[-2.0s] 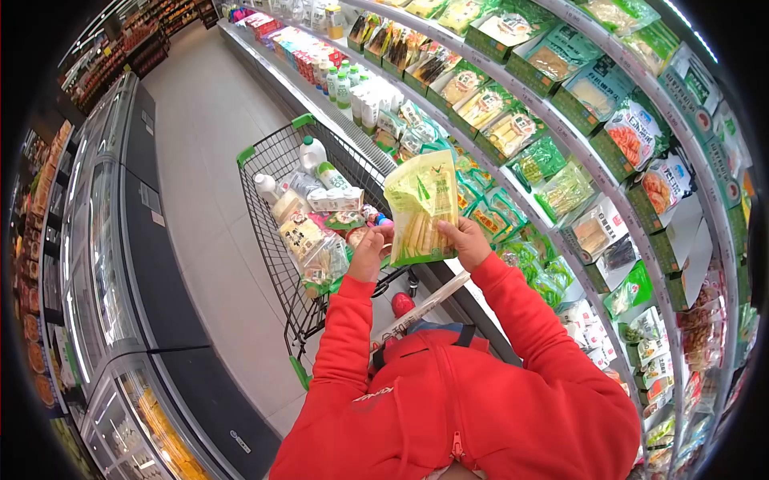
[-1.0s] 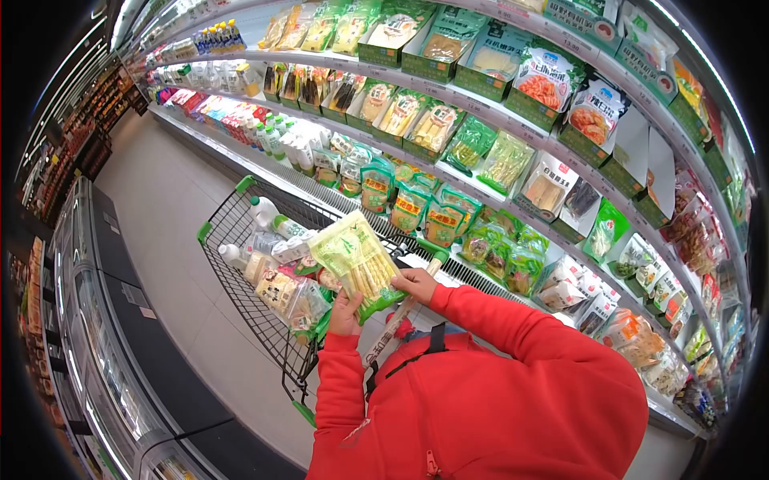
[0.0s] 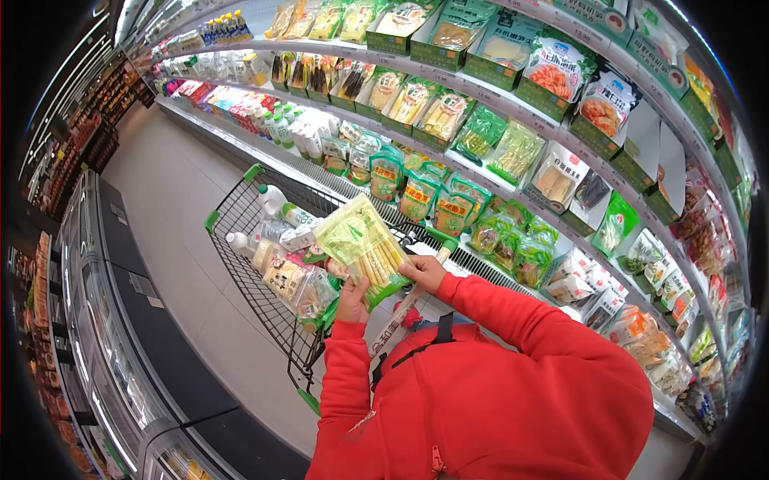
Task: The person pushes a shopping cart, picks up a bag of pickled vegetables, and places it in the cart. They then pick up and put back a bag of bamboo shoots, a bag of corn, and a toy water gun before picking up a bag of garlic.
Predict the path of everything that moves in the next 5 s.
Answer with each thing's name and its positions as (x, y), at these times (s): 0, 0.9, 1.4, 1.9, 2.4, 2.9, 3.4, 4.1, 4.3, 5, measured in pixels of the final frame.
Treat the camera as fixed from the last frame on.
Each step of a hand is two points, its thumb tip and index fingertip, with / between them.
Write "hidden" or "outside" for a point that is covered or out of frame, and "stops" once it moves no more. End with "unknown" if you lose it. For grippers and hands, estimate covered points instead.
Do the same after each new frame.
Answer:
green bag of bamboo shoots: (364, 250) (361, 251) (360, 240) (463, 185) (512, 178) (507, 193) (496, 196) (516, 148) (515, 154) (508, 147)
black and green shopping cart: (293, 274) (293, 274) (293, 274) (293, 274) (293, 274) (293, 274) (293, 274) (293, 274) (293, 274) (297, 258)
left hand: (365, 279)/(367, 264) (355, 273)/(367, 263) (359, 269)/(363, 255) (443, 221)/(443, 211) (491, 197)/(492, 194) (488, 211)/(490, 206) (478, 216)/(480, 210) (501, 149)/(499, 148) (502, 158)/(497, 151) (403, 212)/(403, 207)
right hand: (401, 268)/(395, 267) (402, 270)/(399, 272) (395, 266)/(399, 266) (474, 230)/(467, 224) (512, 210)/(506, 207) (507, 227)/(503, 225) (499, 231)/(498, 226) (513, 161)/(523, 164) (509, 171)/(521, 168) (435, 227)/(425, 222)

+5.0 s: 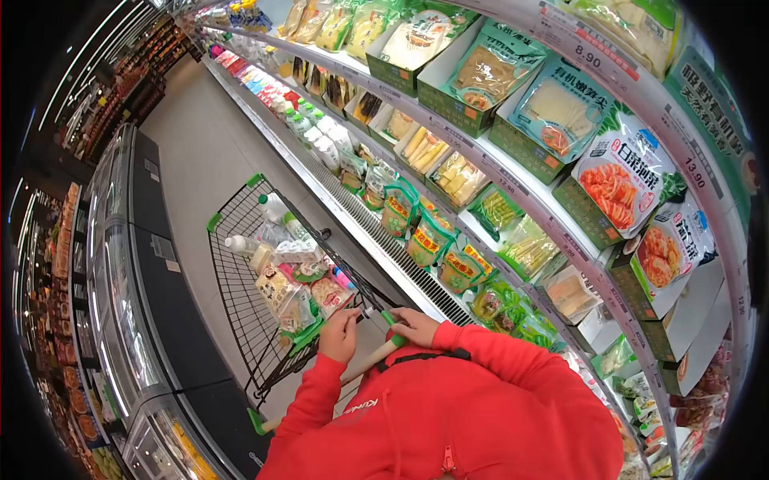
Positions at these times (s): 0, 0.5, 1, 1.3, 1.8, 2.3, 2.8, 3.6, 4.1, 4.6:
black and green shopping cart: (288, 278) (290, 278) (283, 272) (276, 267) (262, 255) (249, 236) (235, 222) (216, 211) (210, 207) (211, 205)
left hand: (352, 319)/(356, 310) (293, 364)/(288, 362) (279, 344)/(283, 345) (270, 327)/(274, 330) (253, 301)/(257, 304) (234, 271)/(238, 274) (212, 259)/(215, 257) (180, 243)/(182, 242) (173, 235)/(175, 229) (180, 232)/(178, 231)
right hand: (396, 328)/(392, 313) (386, 318)/(381, 308) (360, 287)/(362, 285) (351, 264)/(356, 265) (327, 231)/(335, 232) (300, 203)/(308, 205) (264, 199)/(272, 202) (221, 222)/(230, 225) (216, 215)/(223, 216) (226, 206)/(231, 210)

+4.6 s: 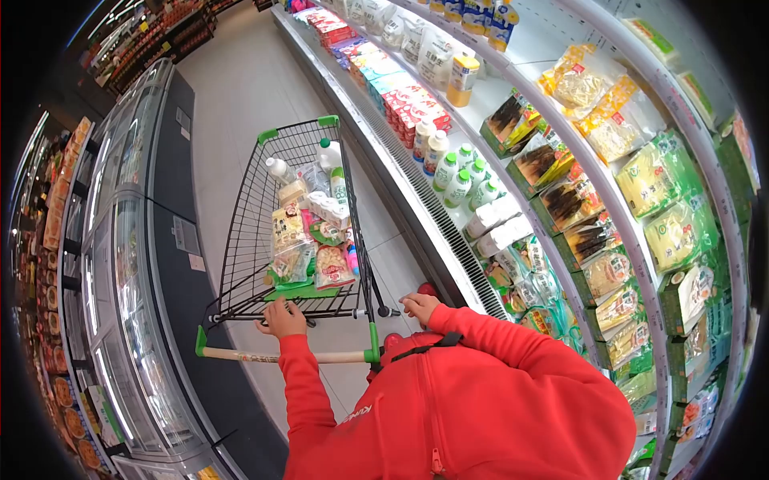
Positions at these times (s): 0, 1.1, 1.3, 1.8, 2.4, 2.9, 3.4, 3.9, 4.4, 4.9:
pink and blue toy water gun: (352, 256) (352, 256) (352, 256) (352, 256) (355, 246) (357, 244) (334, 257) (344, 257) (328, 249) (377, 249)
left hand: (290, 304)/(284, 299) (314, 293)/(309, 297) (316, 292)/(309, 297) (345, 275)/(342, 279) (351, 254)/(347, 258) (355, 250)/(347, 247) (325, 248)/(328, 255) (343, 258)/(345, 258) (315, 244)/(324, 244) (343, 248)/(366, 258)
right hand: (406, 302)/(402, 302) (427, 255)/(425, 258) (422, 258)/(420, 262) (419, 260)/(417, 265) (461, 265)/(460, 267) (492, 269)/(491, 271) (441, 240)/(433, 224) (456, 257)/(451, 250) (434, 237)/(427, 233) (393, 203)/(381, 212)

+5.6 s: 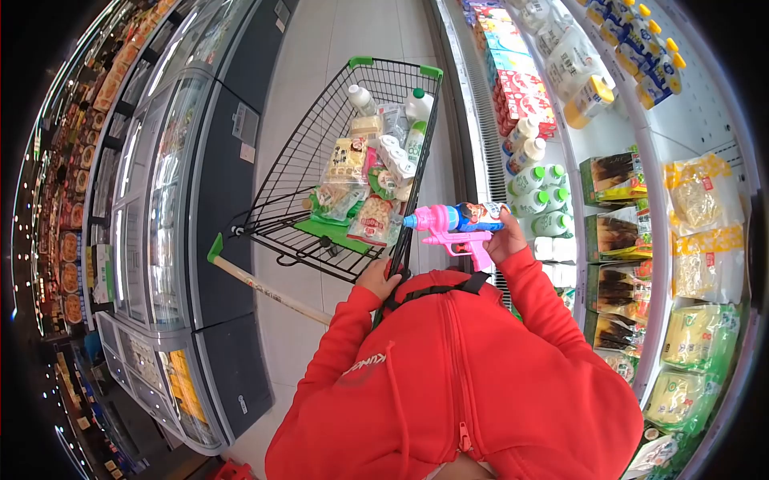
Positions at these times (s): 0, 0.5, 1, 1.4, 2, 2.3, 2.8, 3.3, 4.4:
black and green shopping cart: (354, 170) (353, 171) (358, 166) (367, 144) (377, 116) (376, 111) (375, 86) stops
pink and blue toy water gun: (458, 226) (473, 229) (478, 228) (484, 233) (441, 218) (436, 207) (377, 146) (389, 92) (417, 110)
red and clear bag of garlic: (373, 221) (373, 221) (373, 221) (373, 221) (373, 221) (373, 221) (373, 221) (373, 221) (416, 144)
left hand: (396, 274)/(390, 260) (400, 264)/(402, 254) (406, 248)/(410, 236) (431, 198)/(429, 191) (382, 154)/(412, 161) (360, 143)/(393, 141) (350, 139)/(365, 130) (368, 91)/(374, 75) (394, 135)/(391, 140)
right hand: (504, 211)/(491, 207) (520, 218)/(509, 214) (530, 223)/(514, 217) (535, 234)/(519, 225) (496, 223)/(483, 215) (486, 216)/(475, 208) (402, 168)/(420, 152) (380, 97)/(385, 82) (400, 126)/(401, 127)

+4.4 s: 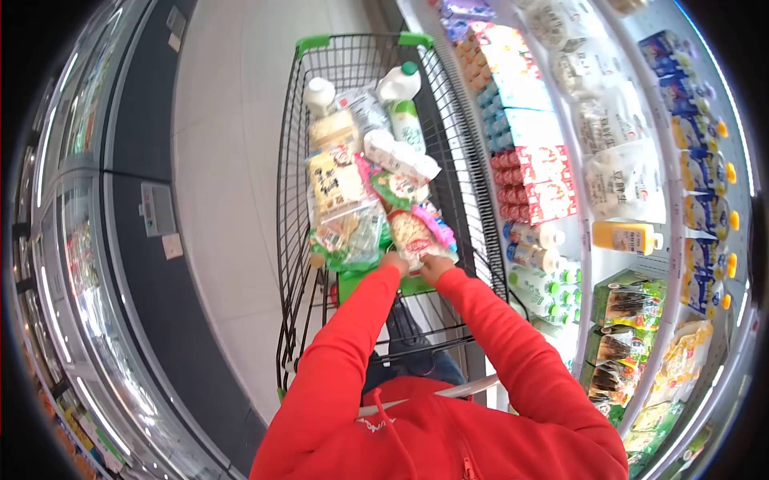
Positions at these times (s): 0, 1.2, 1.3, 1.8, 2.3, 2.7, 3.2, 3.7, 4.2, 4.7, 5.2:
red and clear bag of garlic: (415, 238) (529, 376) (523, 386) (511, 412) (520, 443) (516, 458) (518, 440) (492, 425) (476, 396) (435, 382) (419, 369)
left hand: (407, 261)/(398, 262) (521, 415)/(533, 383) (518, 412)/(531, 384) (509, 418)/(515, 421) (520, 437)/(523, 437) (515, 445)/(519, 443) (527, 450)/(529, 449) (503, 434)/(504, 435) (470, 379)/(478, 383) (419, 355)/(433, 361) (398, 350)/(418, 353)
right hand: (425, 265)/(421, 260) (527, 403)/(522, 383) (528, 422)/(523, 399) (507, 458)/(508, 437) (504, 462)/(505, 445) (500, 462)/(498, 448) (509, 470)/(507, 458) (501, 462)/(492, 455) (499, 433)/(479, 423) (491, 355)/(492, 341) (478, 360)/(470, 347)

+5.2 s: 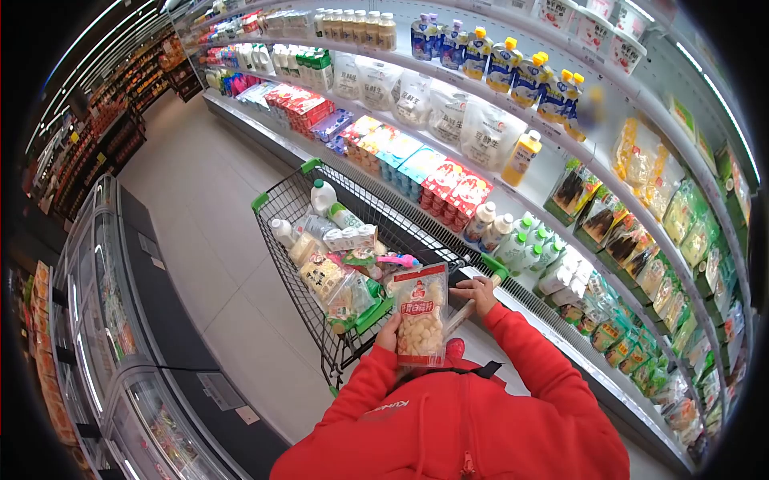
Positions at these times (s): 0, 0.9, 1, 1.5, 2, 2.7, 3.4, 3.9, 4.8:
black and green shopping cart: (342, 259) (345, 257) (345, 255) (323, 245) (311, 218) (298, 197) (318, 186) (337, 185) (337, 185)
red and clear bag of garlic: (421, 316) (390, 303) (391, 299) (385, 271) (365, 239) (354, 202) (361, 211) hidden hidden
left hand: (400, 313)/(417, 310) (369, 304)/(386, 298) (371, 302)/(388, 296) (365, 282)/(376, 278) (344, 246)/(356, 241) (336, 205)/(353, 201) (344, 210)/(360, 208) unknown
right hand: (467, 296)/(453, 291) (447, 285)/(440, 291) (445, 282)/(438, 287) (433, 263)/(428, 270) (414, 235)/(415, 241) (398, 209)/(396, 208) (401, 229)/(401, 215) (479, 333)/(473, 334) (479, 406)/(469, 406)

